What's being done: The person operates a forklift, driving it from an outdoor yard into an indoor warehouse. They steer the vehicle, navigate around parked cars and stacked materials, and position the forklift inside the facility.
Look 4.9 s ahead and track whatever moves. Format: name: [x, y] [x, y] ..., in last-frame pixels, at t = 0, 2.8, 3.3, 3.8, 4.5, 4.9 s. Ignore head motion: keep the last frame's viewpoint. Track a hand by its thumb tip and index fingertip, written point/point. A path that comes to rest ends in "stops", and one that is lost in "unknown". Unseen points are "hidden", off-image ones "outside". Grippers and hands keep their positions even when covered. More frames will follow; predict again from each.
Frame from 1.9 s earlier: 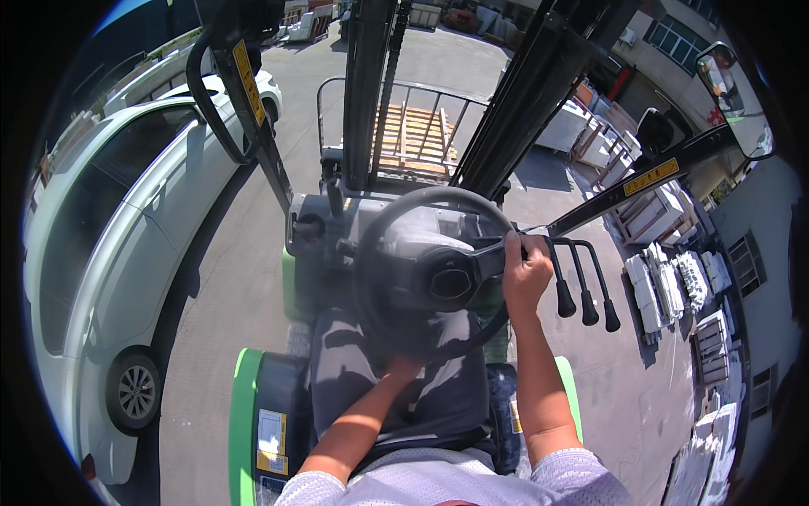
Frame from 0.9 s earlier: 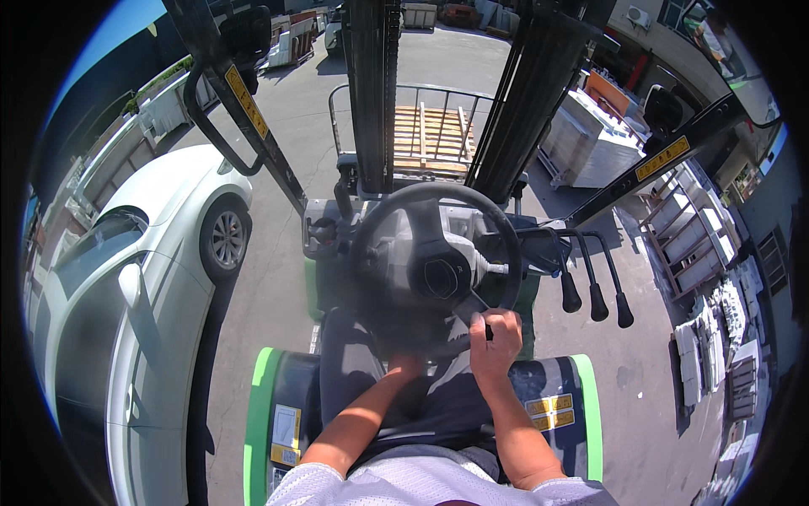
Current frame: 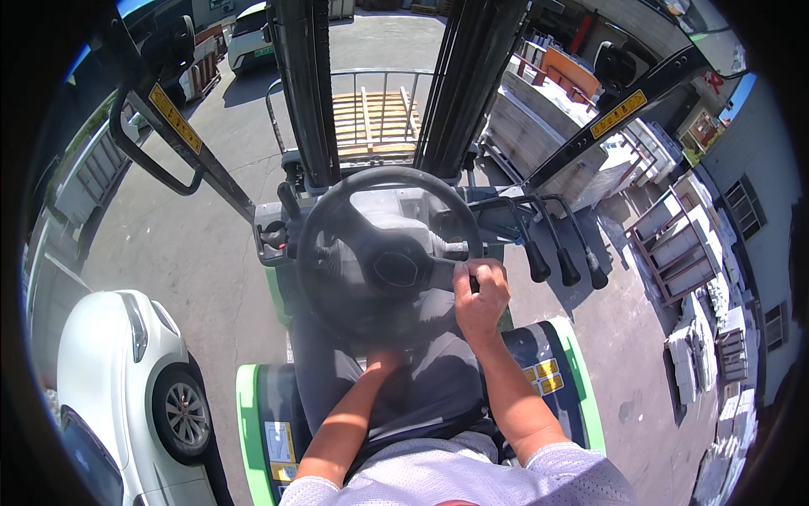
black steering wheel with knob: [392, 259] [369, 104] [376, 94] [375, 76] [387, 114] [387, 114]
black-handled hydraulic lever: [537, 262] [537, 262] [537, 262] [537, 262] [462, 95] [459, 112]
slatted wooden pallet: [375, 124] [374, 42] [378, 38] [380, 29] stops
green and black forklift: [382, 223] [371, 88] [376, 79] [376, 64] [379, 65] [381, 70]
right hand: [460, 263]/[469, 270] [374, 142]/[378, 135] [415, 97]/[417, 94] [383, 45]/[386, 46] [438, 72]/[443, 65] [445, 90]/[453, 87]

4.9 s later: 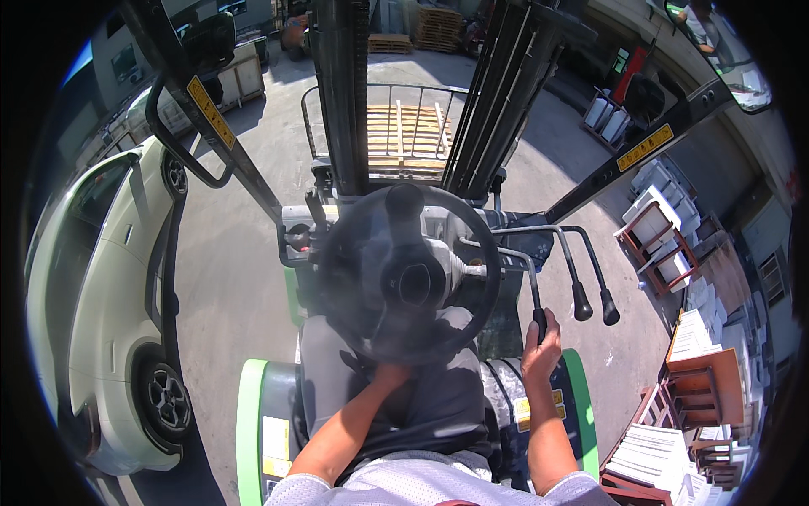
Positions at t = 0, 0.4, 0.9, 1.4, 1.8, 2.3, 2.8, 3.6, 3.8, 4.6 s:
black steering wheel with knob: [410, 276] [410, 276] [410, 276] [410, 276] [410, 276] [410, 276] [410, 276] [409, 138] [409, 149] [402, 124]
black-handled hydraulic lever: [540, 325] [521, 306] [527, 195] [527, 195] [527, 195] [506, 178] [472, 97] stops
slatted wooden pallet: [407, 135] [401, 113] [402, 92] [401, 71] [401, 60] [399, 68] [398, 50] [396, 45] stops
green and black forklift: [404, 238] [397, 210] [402, 180] [402, 142] [401, 123] [398, 136] [399, 103] [399, 93] [398, 92] [395, 83]
left hand: [409, 364]/[408, 346] [400, 341]/[400, 326] [407, 315]/[406, 308] [412, 286]/[411, 272] [414, 258]/[413, 242] [410, 253]/[410, 243] [407, 235]/[407, 230] [408, 208]/[407, 205] [387, 179]/[394, 185] [344, 108]/[348, 113]
right hand: [533, 322]/[548, 307] [514, 301]/[527, 287] [498, 269]/[499, 267] [444, 179]/[445, 172] [420, 169]/[420, 151] [495, 173]/[498, 158] [457, 114]/[463, 98] [439, 93]/[443, 91] [437, 121]/[440, 119] [423, 112]/[426, 109]

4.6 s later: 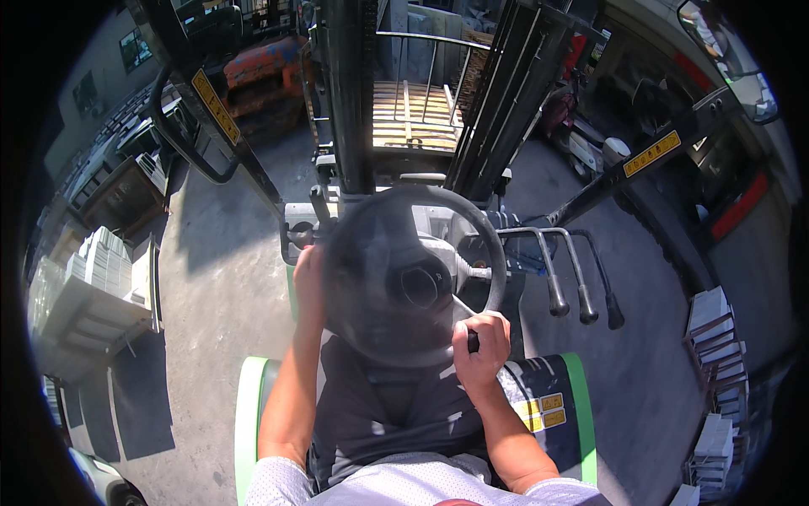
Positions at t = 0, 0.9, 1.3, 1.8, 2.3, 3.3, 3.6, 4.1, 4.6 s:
black steering wheel with knob: [416, 277] [417, 278] [409, 261] [405, 264] stops
black-handled hydraulic lever: [587, 304] [587, 304] [587, 304] [587, 304] [592, 300] [613, 219] [610, 228] [608, 256] [602, 300]
slatted wooden pallet: [412, 116] [394, 111] [396, 122] [398, 137] [408, 111] [403, 112] [406, 116] [410, 122] [410, 122]
green and black forklift: [407, 234] [392, 217] [402, 221] [393, 218] [402, 221] [396, 212] [400, 218] [395, 219] [383, 241]
left hand: [314, 247]/[322, 250] [316, 227]/[318, 237] [315, 220]/[321, 216] [311, 222]/[317, 227] [308, 224]/[315, 234] [304, 233]/[314, 237] [304, 239]/[314, 251] [298, 257]/[310, 272] [312, 263]/[322, 275]
right hand: [462, 325]/[467, 326] [483, 271]/[489, 272] [484, 221]/[493, 223] [494, 261]/[510, 247] [592, 294]/[594, 292] [607, 203]/[610, 211] [606, 212]/[610, 222] [601, 235]/[602, 239] [560, 292]/[578, 272]

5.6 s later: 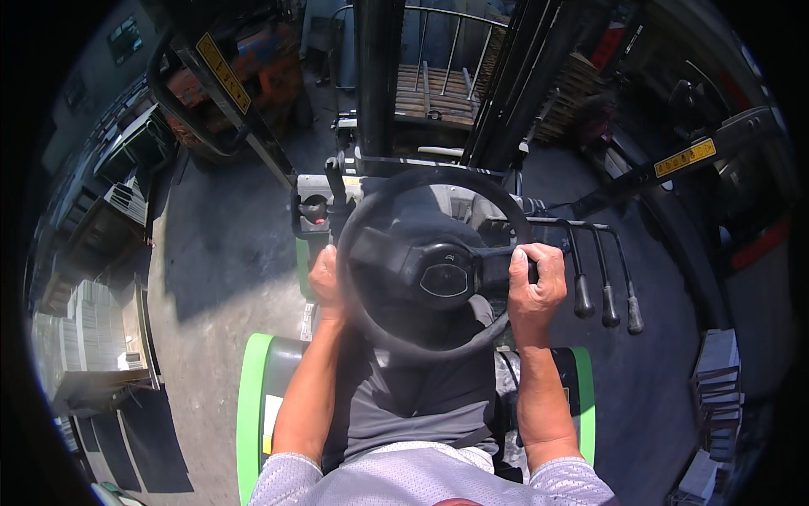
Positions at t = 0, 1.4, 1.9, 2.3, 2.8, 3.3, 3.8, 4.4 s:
black steering wheel with knob: [436, 267] [433, 416] [434, 482] outside outside outside outside outside
green and black forklift: [425, 218] [425, 397] [424, 495] [422, 505] outside outside outside outside
left hand: [327, 248]/[338, 263] [321, 387]/[319, 372] [316, 464]/[326, 461] outside/[328, 505] outside outside outside outside
right hand: [519, 253]/[523, 251] [525, 437]/[529, 437] outside outside outside outside unknown

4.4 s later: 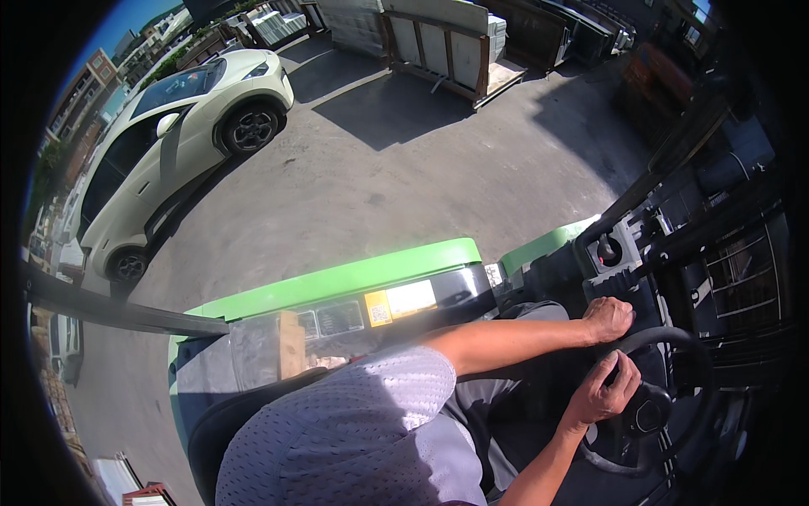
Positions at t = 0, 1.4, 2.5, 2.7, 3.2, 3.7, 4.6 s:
black steering wheel with knob: [645, 402] [596, 261] [636, 418] [637, 418] [634, 417] [631, 417] [640, 420]
green and black forklift: [651, 361] [651, 306] [631, 384] [633, 382] [631, 379] [631, 380] [638, 383]
left hand: [632, 313]/[623, 317] [564, 199]/[568, 202] [621, 327]/[608, 338] stops
right hand: [616, 356]/[620, 353] [685, 228]/[686, 235] [687, 462]/[687, 462] [703, 440]/[706, 440] [697, 452]/[697, 453] [703, 446]/[698, 450] [723, 401]/[725, 398]

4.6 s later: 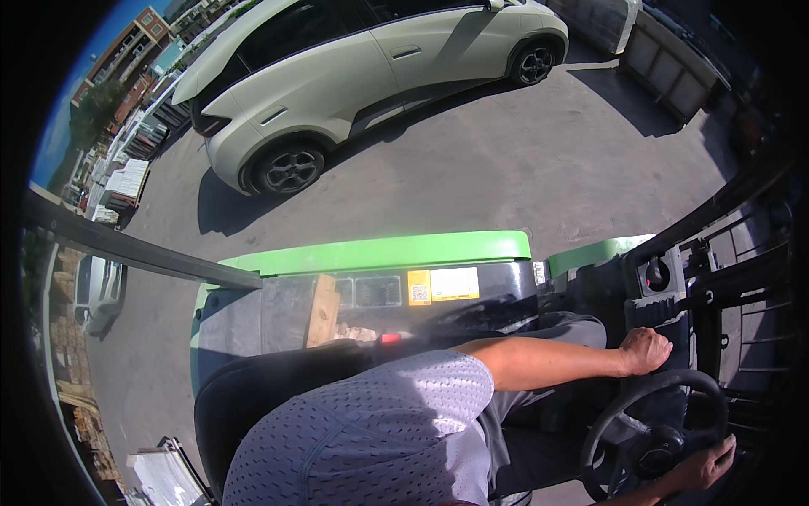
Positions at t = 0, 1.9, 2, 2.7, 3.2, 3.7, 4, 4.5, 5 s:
black steering wheel with knob: [657, 443] outside outside outside outside outside [568, 322] hidden hidden
green and black forklift: [670, 402] outside outside outside outside outside [615, 284] hidden hidden
left hand: [669, 346]/[655, 353] [574, 362]/[596, 343] [568, 365]/[591, 346] [532, 339]/[556, 327] [523, 332]/[545, 324] [533, 318]/[548, 307] [526, 216]/[527, 218] [405, 171]/[398, 186] [198, 252]/[204, 259]
right hand: [733, 440]/[734, 438] outside outside outside outside outside [479, 404]/[480, 409] unknown

